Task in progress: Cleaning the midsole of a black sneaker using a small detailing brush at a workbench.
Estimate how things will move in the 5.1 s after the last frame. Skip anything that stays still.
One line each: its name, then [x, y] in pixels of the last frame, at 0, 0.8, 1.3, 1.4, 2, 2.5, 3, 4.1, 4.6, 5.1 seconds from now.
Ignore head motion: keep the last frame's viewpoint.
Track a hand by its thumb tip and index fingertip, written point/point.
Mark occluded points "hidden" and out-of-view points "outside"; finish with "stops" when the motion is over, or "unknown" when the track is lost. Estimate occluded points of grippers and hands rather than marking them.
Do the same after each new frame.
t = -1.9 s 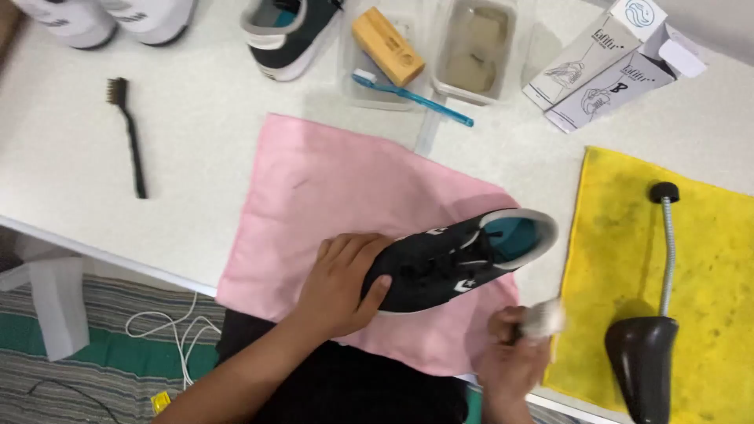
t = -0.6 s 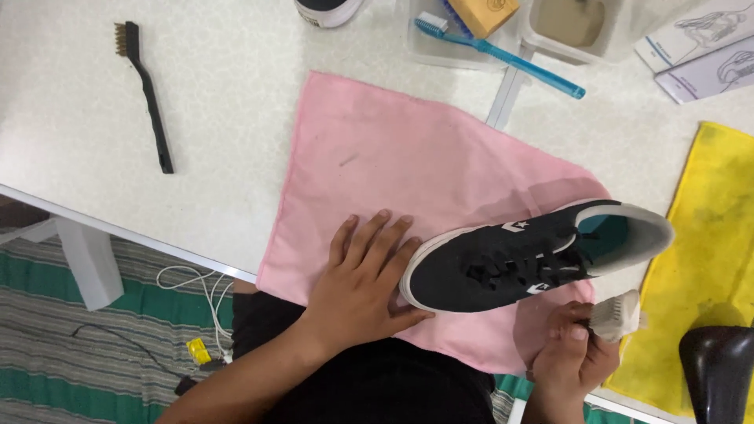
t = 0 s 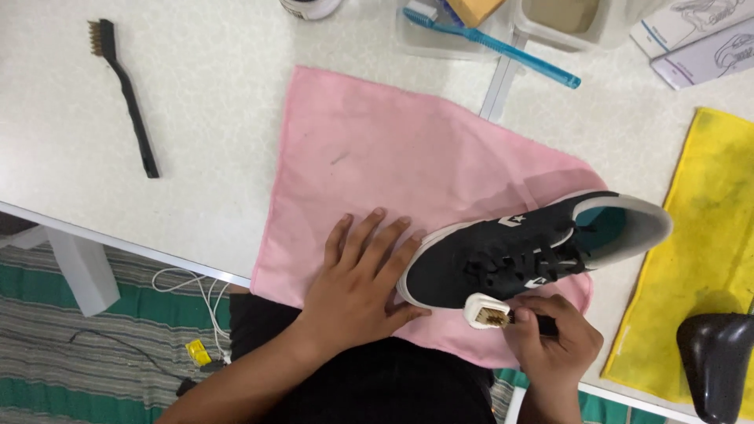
black-handled detailing brush with white head: [516, 317] [573, 341] [553, 316] [563, 316] [567, 308] [551, 306] [561, 306] [616, 306] [560, 303] [597, 304]
black sneaker with teal insole: [528, 252] [520, 263] [517, 261] [518, 263] [517, 262] [519, 261] [519, 265] stops
right hand: [520, 303]/[518, 306] [617, 390]/[604, 359] [601, 323]/[580, 317] [613, 320]/[591, 315] [617, 311]/[600, 312] [595, 301]/[567, 305] [614, 301]/[586, 307] [677, 312]/[647, 315] [604, 292]/[579, 316] [651, 292]/[620, 297]

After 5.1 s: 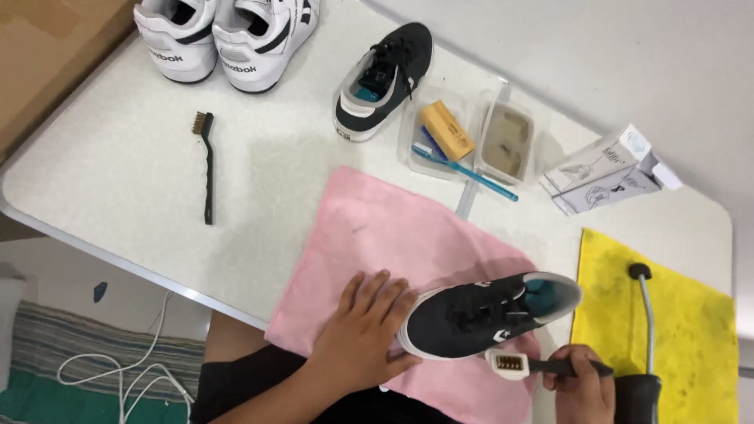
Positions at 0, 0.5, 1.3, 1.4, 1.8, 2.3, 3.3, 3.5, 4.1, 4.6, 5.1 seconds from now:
black-handled detailing brush with white head: [542, 366] [537, 372] [528, 368] [528, 366] [523, 366] [499, 361] [537, 362] [520, 366] [520, 366] [537, 370] [547, 378]
right hand: [576, 353]/[557, 359] [563, 357]/[547, 367] [543, 359]/[533, 364] [533, 355]/[527, 370] [527, 353]/[527, 378] [503, 344]/[508, 372] [540, 343]/[526, 363] [521, 348]/[509, 373] [508, 354]/[513, 350] [535, 356]/[523, 361] [541, 367]/[547, 353]

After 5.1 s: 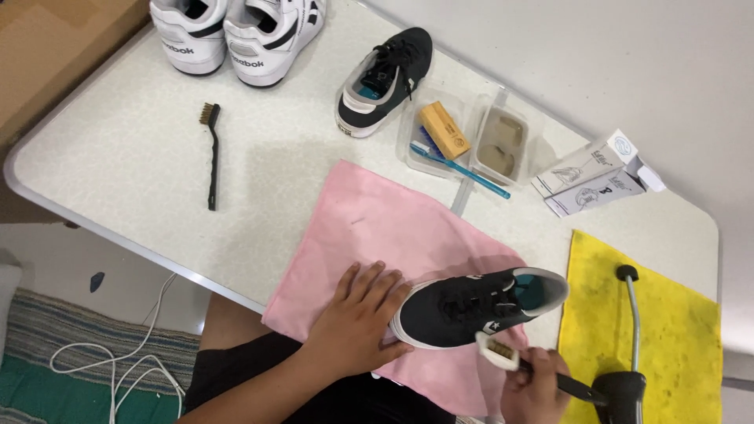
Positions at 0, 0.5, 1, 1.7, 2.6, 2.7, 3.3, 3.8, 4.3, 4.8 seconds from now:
black-handled detailing brush with white head: [535, 371] [511, 357] [510, 358] [508, 357] [507, 362] [506, 359] [519, 378] [538, 373] [485, 378] [491, 371]
right hand: [529, 361]/[535, 347] [508, 336]/[500, 347] [513, 336]/[501, 353] [510, 337]/[499, 353] [493, 339]/[487, 340] [494, 338]/[490, 343] [507, 360]/[506, 379] [536, 353]/[525, 366] [480, 360]/[476, 378] [464, 351]/[484, 350]

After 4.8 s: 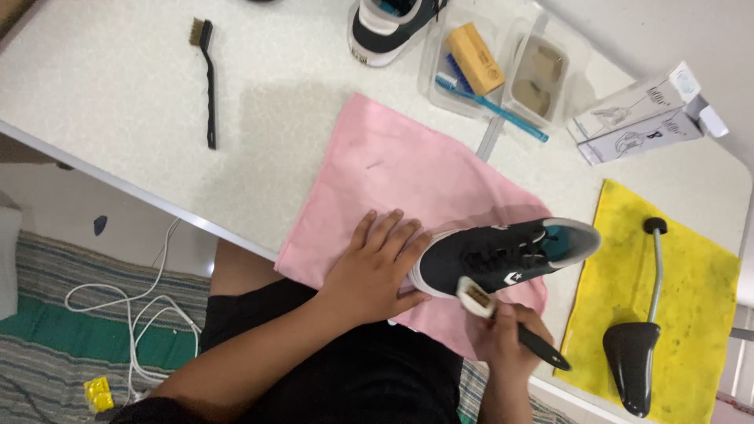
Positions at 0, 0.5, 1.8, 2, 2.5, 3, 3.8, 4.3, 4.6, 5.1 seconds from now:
black-handled detailing brush with white head: [509, 322] [490, 309] [550, 320] [516, 311] [496, 316] [495, 320] [494, 322] [493, 320] [491, 320] [500, 312]
right hand: [481, 301]/[504, 301] [484, 297]/[476, 304] [548, 302]/[540, 317] [507, 296]/[507, 311] [482, 302]/[481, 296] [474, 308]/[476, 298] [471, 310]/[475, 300] [477, 307]/[477, 301] [484, 307]/[479, 301] [504, 318]/[494, 301]

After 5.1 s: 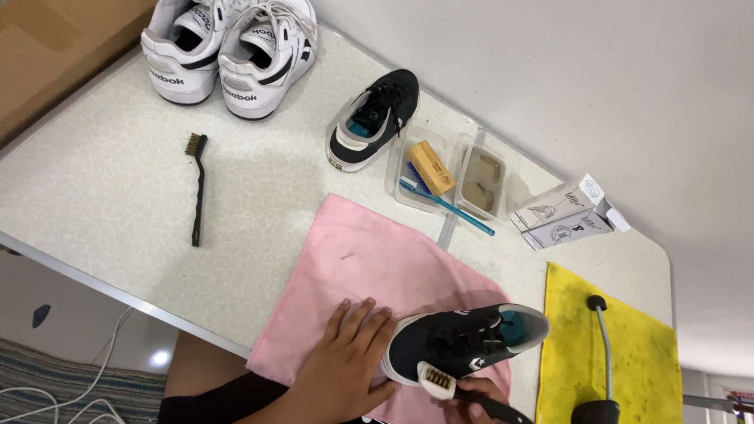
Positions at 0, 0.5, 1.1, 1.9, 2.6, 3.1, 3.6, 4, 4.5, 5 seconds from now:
black-handled detailing brush with white head: [469, 396] [469, 394] [478, 398] [476, 394] [484, 401] [473, 399] [515, 405] [496, 396] [502, 397] [468, 379]
right hand: [474, 403]/[463, 385] [469, 404]/[464, 396] [478, 395]/[473, 389] [480, 390]/[473, 393] [485, 398]/[475, 395] [474, 398]/[470, 394] [516, 401]/[507, 388] [498, 391]/[490, 388] [506, 395]/[500, 386] [470, 373]/[462, 378]

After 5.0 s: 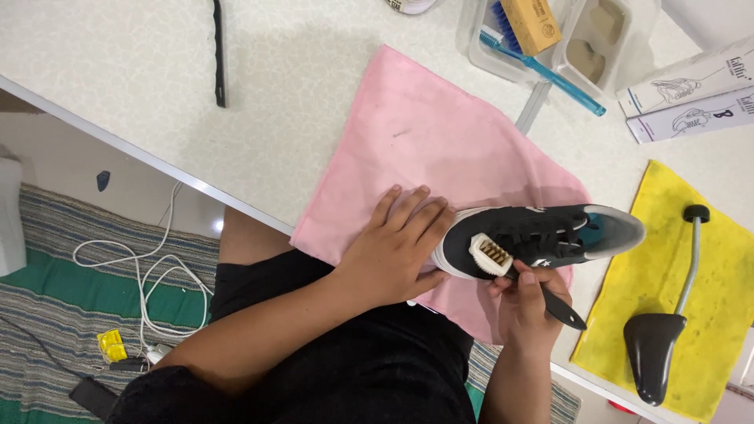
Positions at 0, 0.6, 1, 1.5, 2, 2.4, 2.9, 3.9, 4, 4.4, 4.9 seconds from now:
black-handled detailing brush with white head: [523, 278] [511, 281] [511, 288] [533, 284] [530, 285] [522, 288] [520, 287] [515, 288] [514, 287] stops
left hand: [451, 275]/[452, 210] [451, 275]/[451, 211] [449, 271]/[461, 215] [448, 279]/[484, 224] [468, 264]/[468, 264] [473, 270]/[491, 254] [486, 296]/[488, 257] [481, 300]/[486, 262] [476, 296]/[484, 262] [472, 293]/[479, 265] [475, 285]/[486, 260]
right hand: [527, 272]/[516, 275] [514, 277]/[505, 270] [513, 289]/[509, 282] [544, 284]/[544, 278] [540, 287]/[531, 281] [530, 290]/[519, 281] [527, 286]/[517, 278] [521, 287]/[511, 278] stops

